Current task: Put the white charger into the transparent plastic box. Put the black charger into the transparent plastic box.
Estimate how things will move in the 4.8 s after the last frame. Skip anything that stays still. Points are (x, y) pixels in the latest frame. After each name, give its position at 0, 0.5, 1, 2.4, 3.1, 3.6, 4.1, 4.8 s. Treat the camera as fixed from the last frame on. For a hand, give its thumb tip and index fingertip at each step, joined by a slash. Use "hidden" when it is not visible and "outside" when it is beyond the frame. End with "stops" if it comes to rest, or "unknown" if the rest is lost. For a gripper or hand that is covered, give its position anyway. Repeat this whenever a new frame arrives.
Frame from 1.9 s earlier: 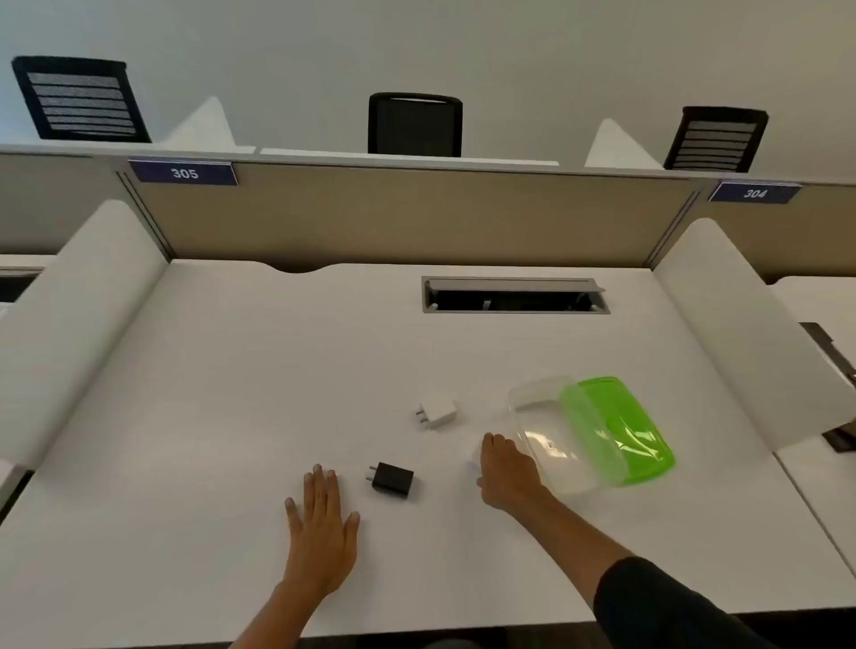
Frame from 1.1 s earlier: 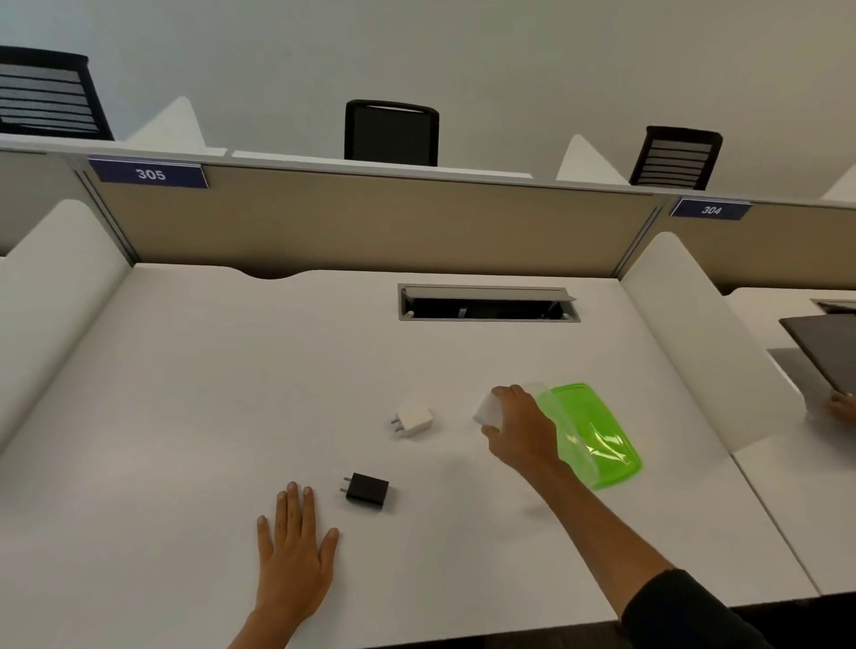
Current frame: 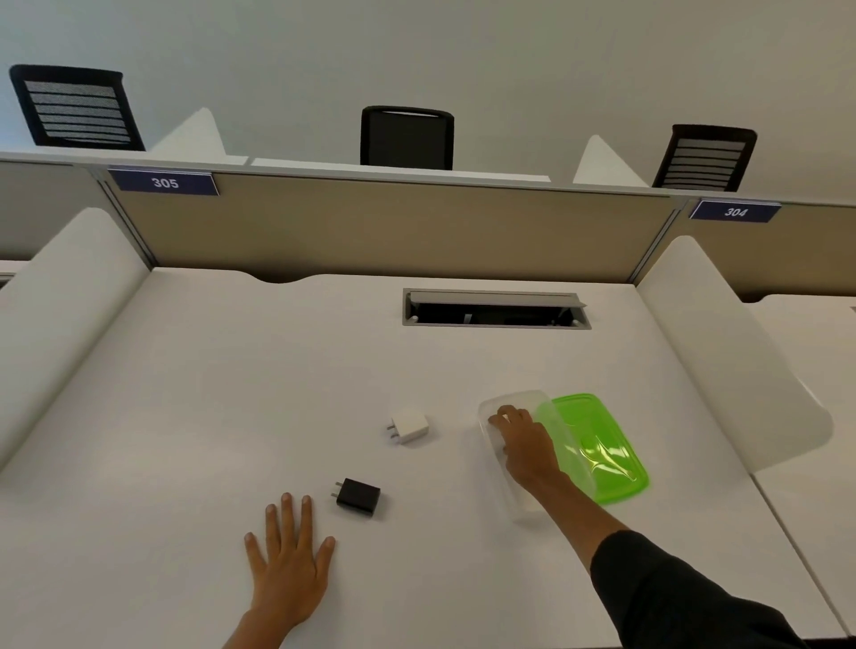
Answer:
white charger: (411, 427) (411, 427) (411, 427) (519, 450) (518, 461) (523, 461) stops
black charger: (357, 496) (357, 496) (357, 496) (357, 496) (357, 496) (357, 496) (356, 494) (398, 461)
right hand: (517, 441)/(494, 413) (515, 448)/(501, 419) (430, 419)/(419, 396) (515, 464)/(508, 429) (530, 469)/(520, 441) (486, 419)/(484, 403) (360, 511)/(370, 477) (395, 470)/(406, 455)

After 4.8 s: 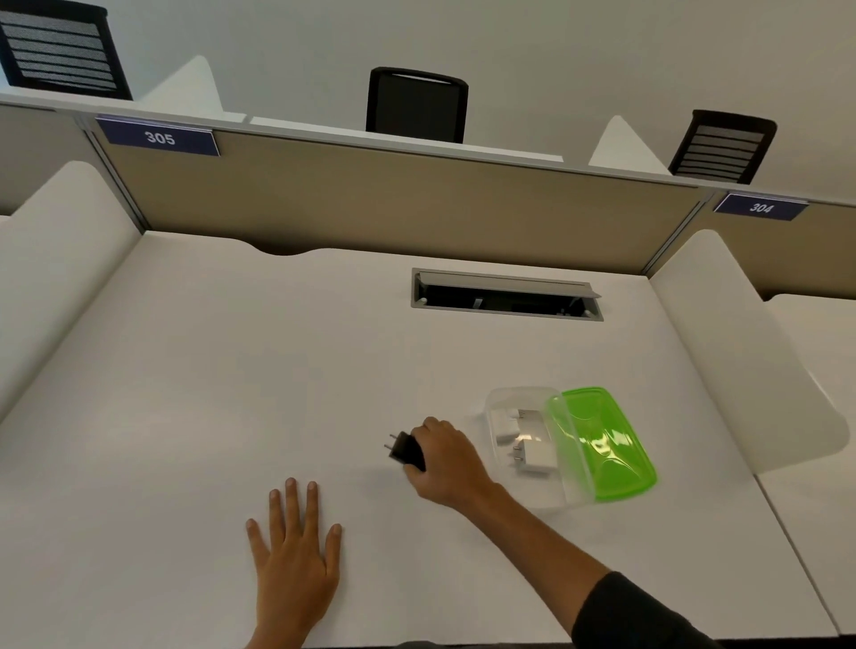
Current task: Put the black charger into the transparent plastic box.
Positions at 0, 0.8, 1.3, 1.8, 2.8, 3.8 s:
black charger: (409, 451) (528, 473) (521, 487) (526, 491) (471, 458) (471, 458)
transparent plastic box: (535, 450) (535, 450) (535, 450) (535, 450) (536, 448) (446, 442)
left hand: (335, 529)/(311, 487) (335, 532)/(310, 490) (334, 529)/(307, 490) (340, 521)/(308, 486) (495, 413)/(486, 390) (394, 467)/(383, 462)
right hand: (407, 461)/(417, 445) (530, 486)/(533, 466) (518, 488)/(535, 483) (529, 496)/(528, 467) (581, 492)/(582, 481) (511, 410)/(495, 401)

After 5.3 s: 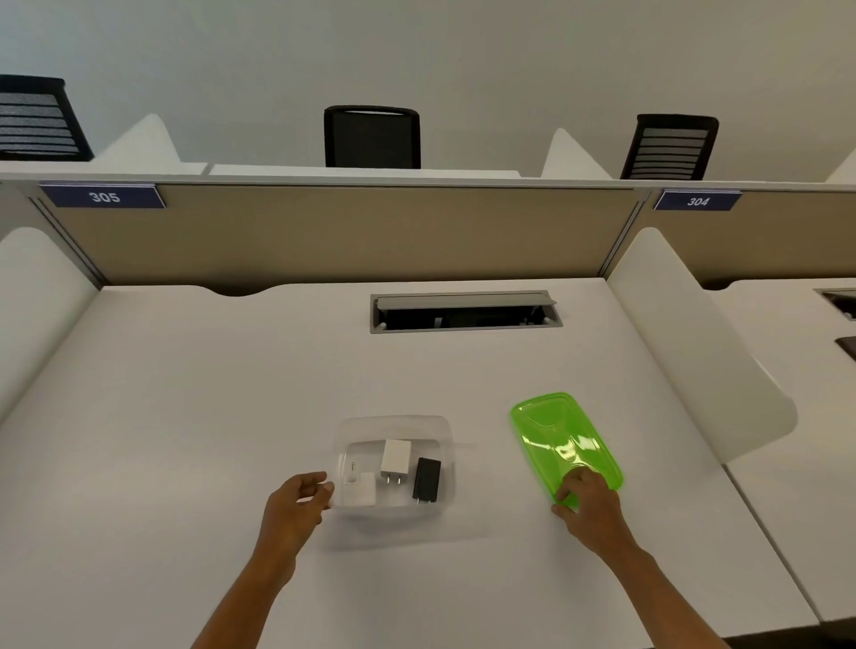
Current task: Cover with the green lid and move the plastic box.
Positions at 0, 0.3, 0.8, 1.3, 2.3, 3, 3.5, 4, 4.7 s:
green plastic lid: (566, 447) (562, 423) (513, 384) (415, 424) (395, 460) stops
left hand: (327, 486)/(323, 477) (318, 481)/(315, 475) (344, 451)/(335, 433) (350, 450)/(343, 417) (342, 477)/(330, 452) (338, 430)/(339, 424) (339, 427)/(339, 429) (339, 481)/(330, 481) (339, 488)/(331, 489)
right hand: (556, 514)/(562, 502) (566, 474)/(569, 466) (566, 367)/(565, 365) (478, 377)/(471, 378) (434, 429)/(446, 421) (449, 430)/(449, 449) (447, 426)/(440, 429) (442, 478)/(454, 483) (438, 489)/(452, 488)

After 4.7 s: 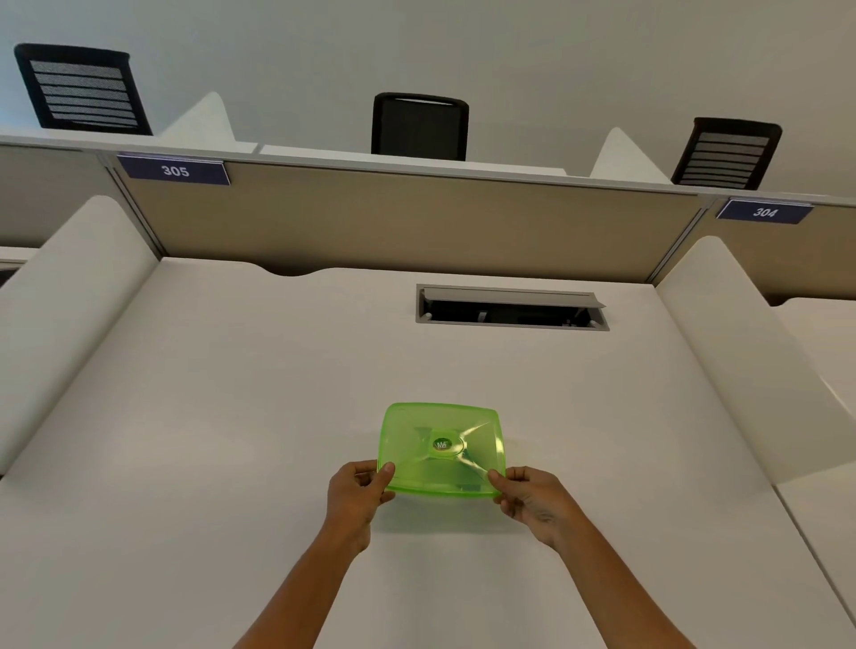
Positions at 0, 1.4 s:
transparent plastic box: (441, 459) (440, 386)
green plastic lid: (441, 448) (441, 375)
left hand: (390, 470)/(381, 471) (394, 403)/(388, 397)
right hand: (487, 481)/(500, 482) (484, 400)/(491, 397)

